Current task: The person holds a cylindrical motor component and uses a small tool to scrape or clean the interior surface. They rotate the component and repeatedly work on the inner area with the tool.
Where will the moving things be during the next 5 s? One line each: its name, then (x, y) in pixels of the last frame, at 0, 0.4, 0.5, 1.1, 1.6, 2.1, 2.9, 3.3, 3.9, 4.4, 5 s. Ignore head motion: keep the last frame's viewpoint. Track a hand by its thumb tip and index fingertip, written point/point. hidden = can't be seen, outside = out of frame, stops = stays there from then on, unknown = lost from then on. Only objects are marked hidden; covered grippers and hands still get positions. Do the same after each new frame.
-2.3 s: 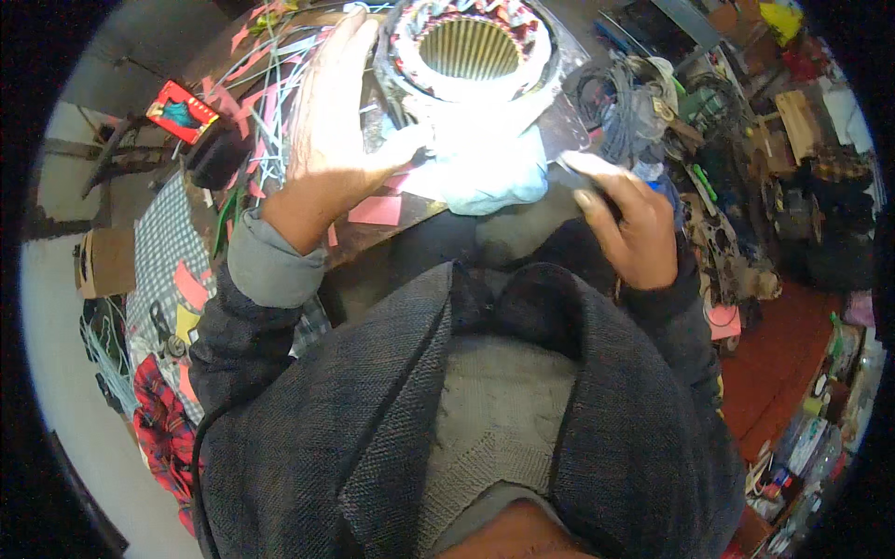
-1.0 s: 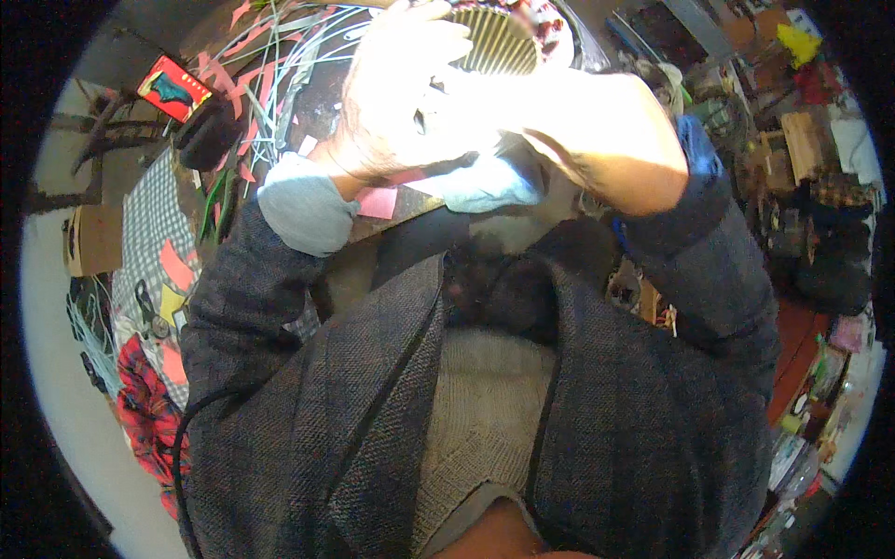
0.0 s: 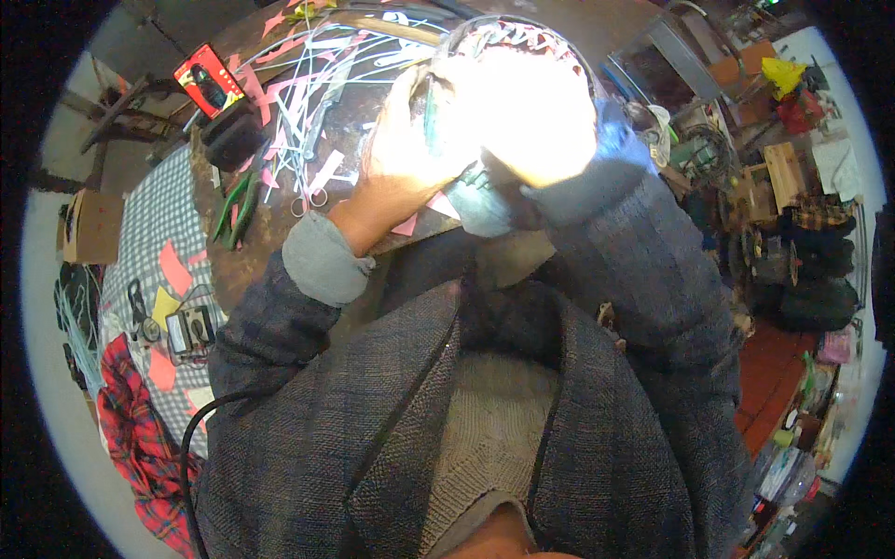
green finned motor stator housing: (496, 84) (513, 95) (513, 95) (513, 95) (512, 93) (505, 95) (545, 79) (554, 89) (513, 98) (511, 101) (528, 101)
small flat metal scraper blade: hidden (625, 105) (632, 174) (569, 274) (569, 279) (568, 280) (568, 277) (569, 273) stops
left hand: (473, 150)/(423, 71) (453, 163)/(398, 71) (455, 159)/(400, 65) (422, 41)/outside (452, 28)/(455, 17) (432, 46)/(430, 35) (468, 4)/outside (523, 15)/(527, 15) (457, 79)/(475, 78) (451, 84)/(470, 83) (506, 110)/(511, 110)
right hand: (474, 105)/(456, 73) (632, 140)/(631, 114) (632, 193)/(633, 175) (573, 280)/(567, 285) (567, 287)/(563, 292) (571, 286)/(568, 289) (570, 288)/(566, 290) (571, 281)/(563, 288) stops

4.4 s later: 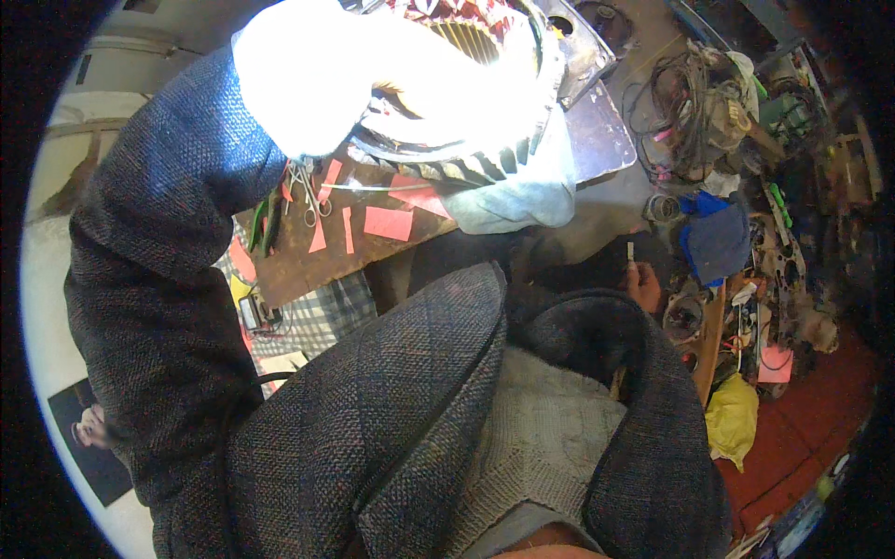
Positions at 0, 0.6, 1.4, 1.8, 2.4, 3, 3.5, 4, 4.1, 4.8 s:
green finned motor stator housing: (459, 84) (465, 84) (456, 76) (460, 72) (472, 79) (454, 73) (465, 88) (377, 122) (380, 130) (472, 123)
small flat metal scraper blade: (631, 254) (631, 252) (631, 253) (631, 254) (628, 254) (632, 253) (645, 250) (636, 169) (619, 140) (621, 27)
left hand: (368, 93)/(401, 79) (410, 117)/(439, 105) (372, 144)/(382, 109) (375, 129)/(385, 58) (437, 140)/(434, 56) (432, 28)/outside (476, 47)/(468, 4) (372, 60)/(355, 5) (365, 69)/(325, 36) (372, 14)/outside
right hand: (631, 264)/(628, 267) (631, 262)/(626, 267) (631, 262)/(628, 268) (632, 263)/(628, 270) (629, 267)/(625, 273) (633, 262)/(632, 268) (640, 265)/(643, 259) (624, 190)/(620, 178) (607, 164)/(598, 154) (608, 53)/(593, 36)

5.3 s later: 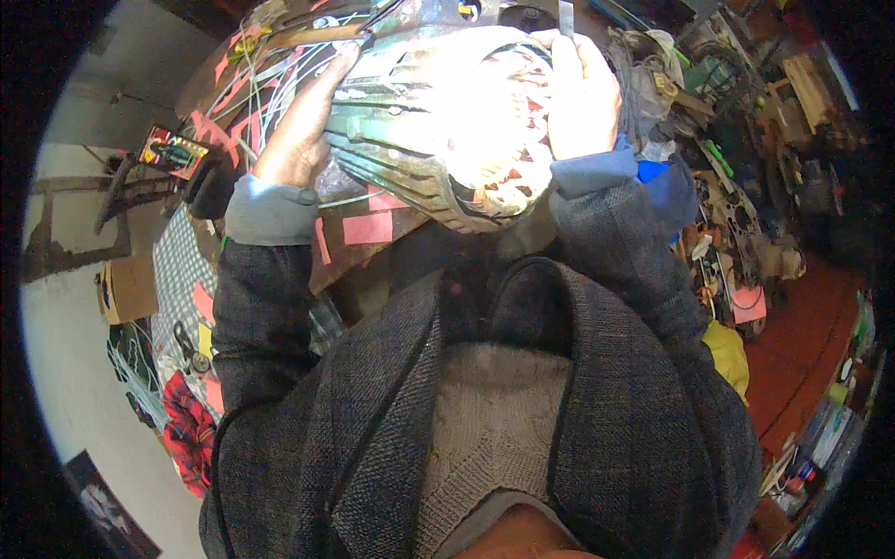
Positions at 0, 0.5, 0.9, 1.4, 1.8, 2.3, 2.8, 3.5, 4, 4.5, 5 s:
green finned motor stator housing: (441, 123) (509, 127) (501, 123) (512, 122) (510, 125) (502, 126) (502, 102) (476, 104) (495, 110) (484, 116) (487, 107)
small flat metal scraper blade: (566, 20) (623, 90) (634, 93) (655, 134) (656, 132) (653, 87) (628, 45) (633, 144) (567, 155) (527, 168) (527, 157)
light blue cloth rag: hidden (379, 57) (407, 167) stops
left hand: (350, 49)/(373, 55) (455, 48)/(454, 68) (463, 33)/(459, 58) (450, 37)/(460, 50) (428, 75)/(444, 80) (422, 156)/(435, 141) (451, 179)/(449, 158) (414, 16)/(404, 41) (493, 43)/(482, 6) (470, 36)/(469, 18) (467, 34)/(469, 18)
right hand: (560, 41)/(540, 39) (604, 87)/(582, 84) (626, 106)/(607, 98) (645, 142)/(618, 145) (651, 146)/(619, 148) (638, 102)/(622, 107) (631, 60)/(614, 61) (630, 132)/(611, 123) (574, 161)/(570, 163) (526, 188)/(527, 182) (535, 168)/(535, 160)

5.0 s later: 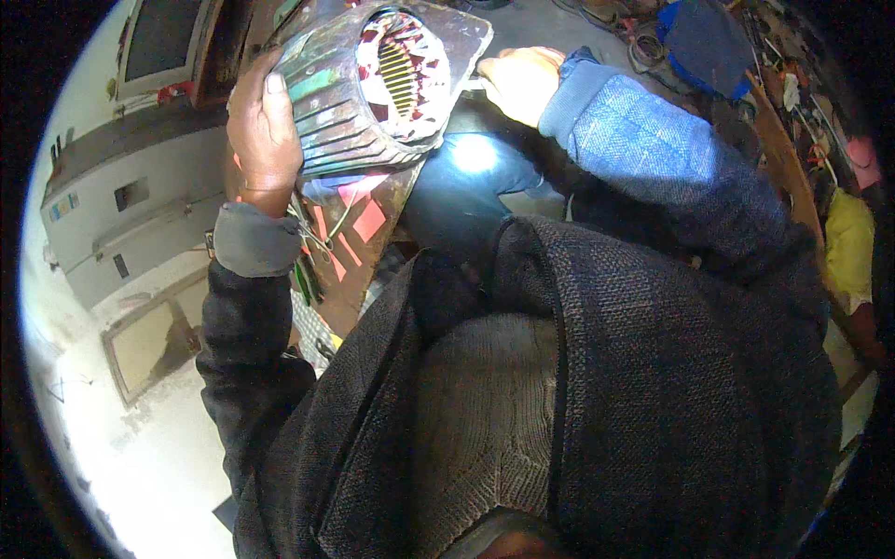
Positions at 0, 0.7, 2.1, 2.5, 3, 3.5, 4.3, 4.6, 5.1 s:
green finned motor stator housing: (361, 89) (363, 97) (352, 95) (350, 86) (350, 93) (341, 94) (351, 84) stops
small flat metal scraper blade: (475, 84) hidden hidden (428, 3) hidden hidden hidden hidden hidden
left hand: (275, 75)/(279, 53) (276, 74)/(281, 53) (295, 76)/(283, 57) (292, 81)/(281, 57) (287, 103)/(274, 74) (292, 122)/(272, 89) (286, 87)/(279, 57) stops
right hand: (487, 90)/(490, 80) (459, 119)/(465, 117) (428, 131)/(400, 108) (448, 12)/(456, 18) (441, 87)/(445, 76) (432, 73)/(435, 56) (439, 82)/(445, 71) (446, 41)/(454, 34) (436, 45)/(443, 37)

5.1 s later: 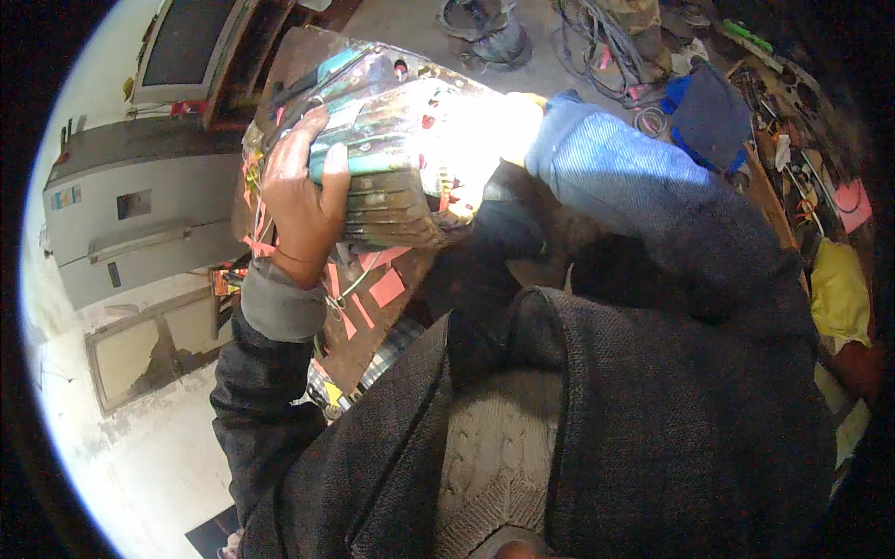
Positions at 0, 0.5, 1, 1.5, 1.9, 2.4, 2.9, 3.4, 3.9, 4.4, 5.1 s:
right hand: (469, 122)/(475, 114) (483, 118)/(488, 110) (475, 117)/(481, 111) (484, 114)/(487, 107) (478, 128)/(481, 121) (497, 49)/(501, 40) (488, 117)/(490, 111) (472, 114)/(470, 103) (460, 108)/(455, 97) (472, 208)/(457, 189) (490, 153)/(492, 144)

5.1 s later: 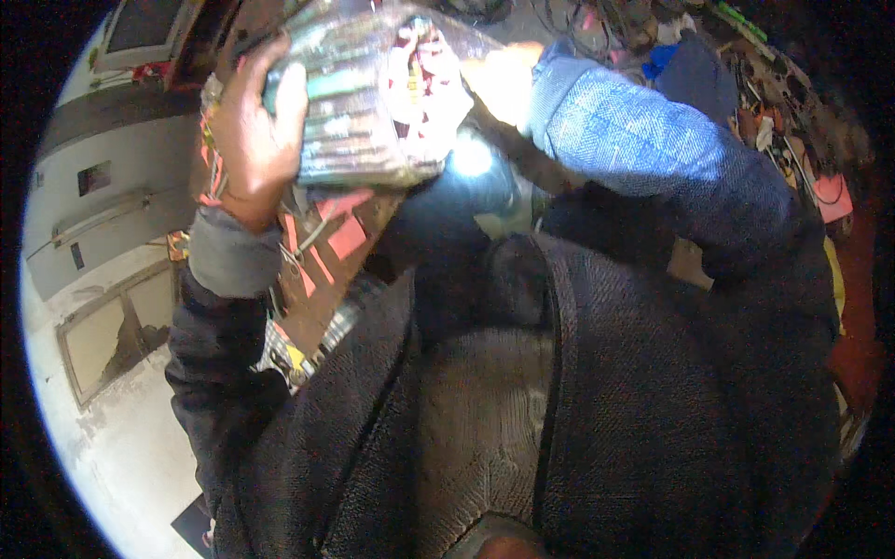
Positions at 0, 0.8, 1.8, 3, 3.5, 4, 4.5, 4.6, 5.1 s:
green finned motor stator housing: (369, 98) (371, 114) (371, 117) (372, 119) (366, 115) (363, 99) (369, 109) (369, 111) (369, 122)
small flat metal scraper blade: hidden (471, 109) hidden hidden hidden hidden (470, 121) (467, 132) (468, 112)
right hand: (464, 93)/(466, 86) (464, 133)/(478, 129) (465, 122)/(465, 108) (456, 157)/(445, 141) (437, 166)/(432, 155) (455, 55)/(459, 58) (487, 144)/(497, 125) (474, 150)/(488, 131) (464, 124)/(482, 116)

